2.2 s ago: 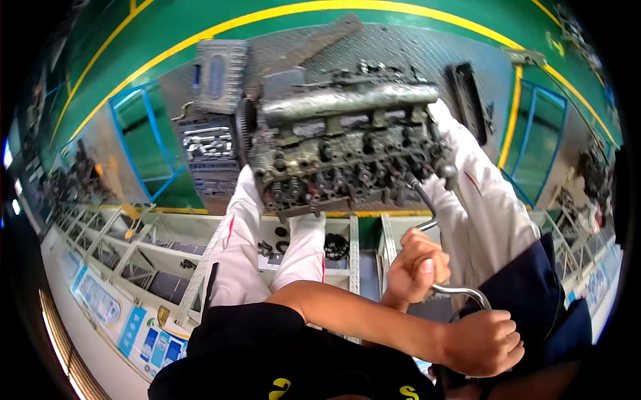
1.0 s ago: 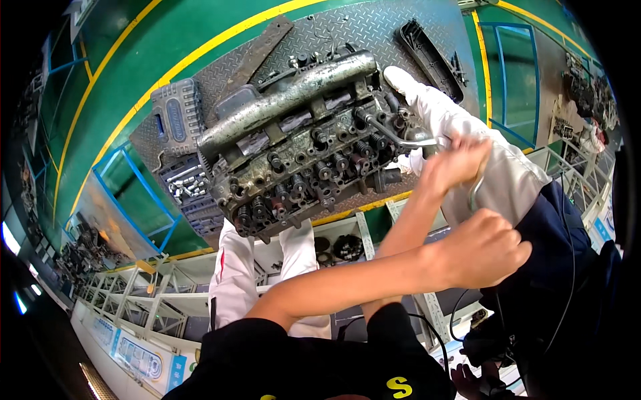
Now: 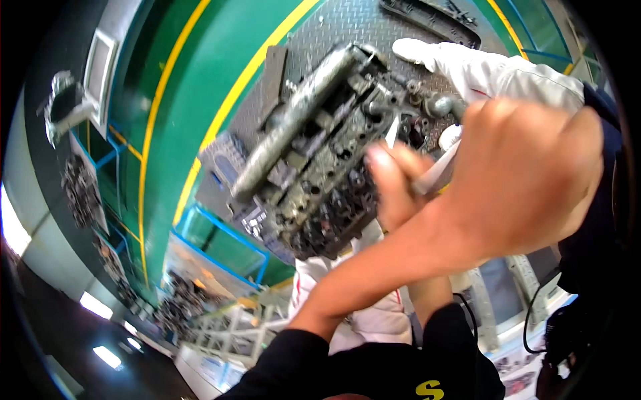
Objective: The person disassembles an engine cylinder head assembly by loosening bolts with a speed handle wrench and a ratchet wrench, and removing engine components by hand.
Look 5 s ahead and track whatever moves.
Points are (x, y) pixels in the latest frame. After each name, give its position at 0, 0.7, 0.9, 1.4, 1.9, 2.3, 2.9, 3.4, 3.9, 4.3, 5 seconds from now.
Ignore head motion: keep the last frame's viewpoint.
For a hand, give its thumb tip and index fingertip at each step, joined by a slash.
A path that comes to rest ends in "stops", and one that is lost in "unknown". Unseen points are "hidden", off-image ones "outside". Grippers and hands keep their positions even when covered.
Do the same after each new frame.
chrome speed handle wrench: (406, 175) (433, 85) (526, 163) (458, 49) (336, 127) (339, 189) (462, 121) (364, 159) (416, 189) (411, 203) (480, 221)
left hand: (572, 160)/(559, 171) (573, 164)/(553, 182) (566, 188)/(545, 212) (585, 168)/(568, 175) (592, 168)/(575, 172) (593, 192)/(579, 189) (588, 234)/(579, 235) (605, 185)/(595, 182) (600, 231)/(592, 226) (593, 249)/(583, 248) (602, 202)/(574, 203)
right hand: (378, 122)/(384, 149) (378, 50)/(398, 84) (543, 114)/(502, 122) (422, 41)/(419, 65) (459, 114)/(453, 153) (423, 163)/(436, 181) (504, 86)/(503, 114) (496, 174)/(499, 198) (487, 142)/(479, 162) (487, 142)/(488, 170) unknown

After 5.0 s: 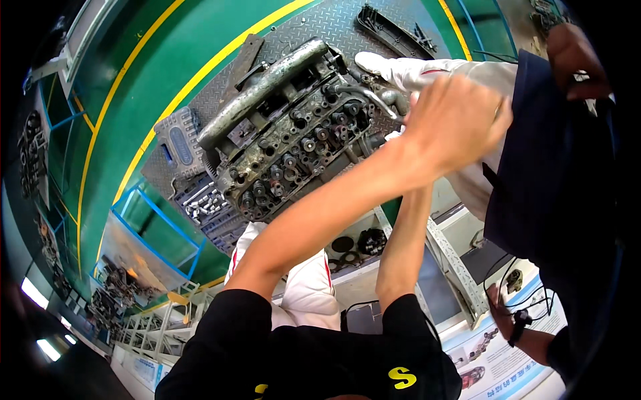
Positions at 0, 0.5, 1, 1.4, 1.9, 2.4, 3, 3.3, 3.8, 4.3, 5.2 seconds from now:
chrome speed handle wrench: (409, 120) (329, 231) (199, 278) (281, 295) (300, 203) (301, 204) (294, 202) stops
small dark socket: hidden hidden hidden (323, 230) (304, 173) (317, 172) (333, 186) (290, 161) (275, 138) (288, 137) hidden
long dark cylinder head bolt: (255, 146) (255, 146) (255, 146) (255, 146) (255, 146) (255, 146) (255, 146) (255, 146) (265, 145) (280, 145) (243, 208)
left hand: (509, 121)/(486, 129) (351, 288)/(327, 293) (59, 286)/(84, 305) (194, 274)/(198, 290) (304, 213)/(296, 217) (307, 230)/(303, 230) (295, 228)/(296, 222) (270, 226)/(270, 223) (238, 224)/(236, 218) (235, 226)/(234, 221) (231, 224)/(230, 221)
right hand: (533, 114)/(531, 104) (346, 218)/(356, 210) (367, 268)/(364, 270) (326, 229)/(327, 229) (304, 177)/(307, 174) (314, 179)/(315, 173) (333, 188)/(335, 184) (293, 169)/(296, 162) (276, 141)/(278, 134) (287, 138)/(303, 135) (263, 171)/(264, 171)

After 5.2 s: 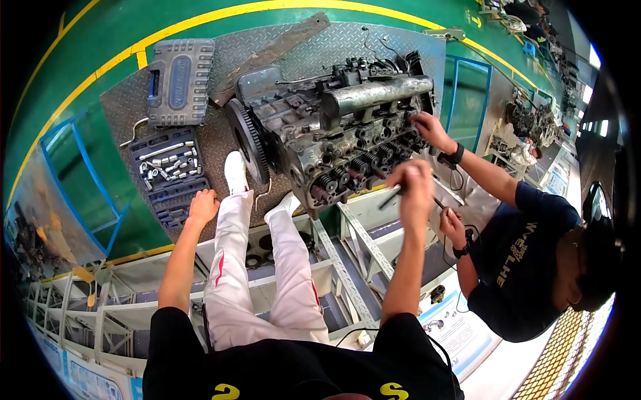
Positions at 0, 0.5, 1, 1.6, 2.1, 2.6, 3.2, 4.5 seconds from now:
long dark cylinder head bolt: (392, 197) hidden hidden (431, 199) (415, 230) (386, 242) (371, 250) (359, 252)
long dark cylinder head bolt: hidden hidden (327, 152) (369, 189) (403, 219) (389, 244) (374, 253) (360, 256)
left hand: (215, 202)/(213, 198) (211, 200)/(209, 197) (208, 191)/(206, 188) (204, 190)/(203, 187) (211, 228)/(207, 219) (266, 290)/(278, 282) (255, 294)/(275, 281) (237, 292)/(264, 286)
right hand: (407, 169)/(401, 168) (331, 158)/(330, 146) (334, 159)/(330, 145) (415, 195)/(420, 187) (425, 187)/(414, 200) (388, 214)/(380, 224) (371, 222)/(365, 232) (366, 224)/(355, 226)

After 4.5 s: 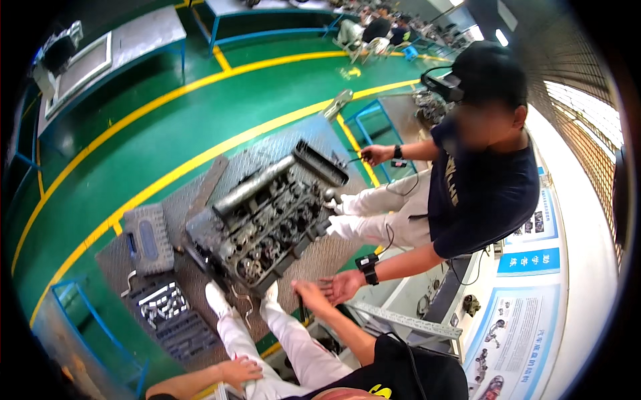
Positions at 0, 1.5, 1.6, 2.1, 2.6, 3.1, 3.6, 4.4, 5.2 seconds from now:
left hand: (241, 387)/(261, 375) (243, 397)/(263, 379) (243, 397)/(263, 380) (239, 383)/(251, 363) (217, 331)/(211, 327) (222, 343)/(218, 340) (176, 358)/(175, 358) (145, 273)/(142, 271) (161, 352)/(154, 346)
right hand: (293, 282)/(290, 289) (301, 263)/(302, 258) (290, 273)/(291, 269) (267, 269)/(269, 263) (243, 252)/(244, 240) (229, 261)/(229, 243) (234, 263)/(232, 238) (369, 374)/(375, 371) (344, 360)/(347, 356)

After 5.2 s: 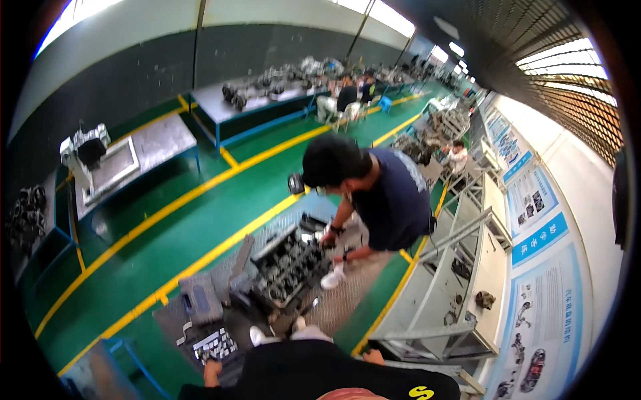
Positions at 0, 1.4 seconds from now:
left hand: (221, 361)/(215, 360) (287, 399)/(285, 399)
right hand: (363, 352)/(367, 351) (391, 314)/(391, 313)

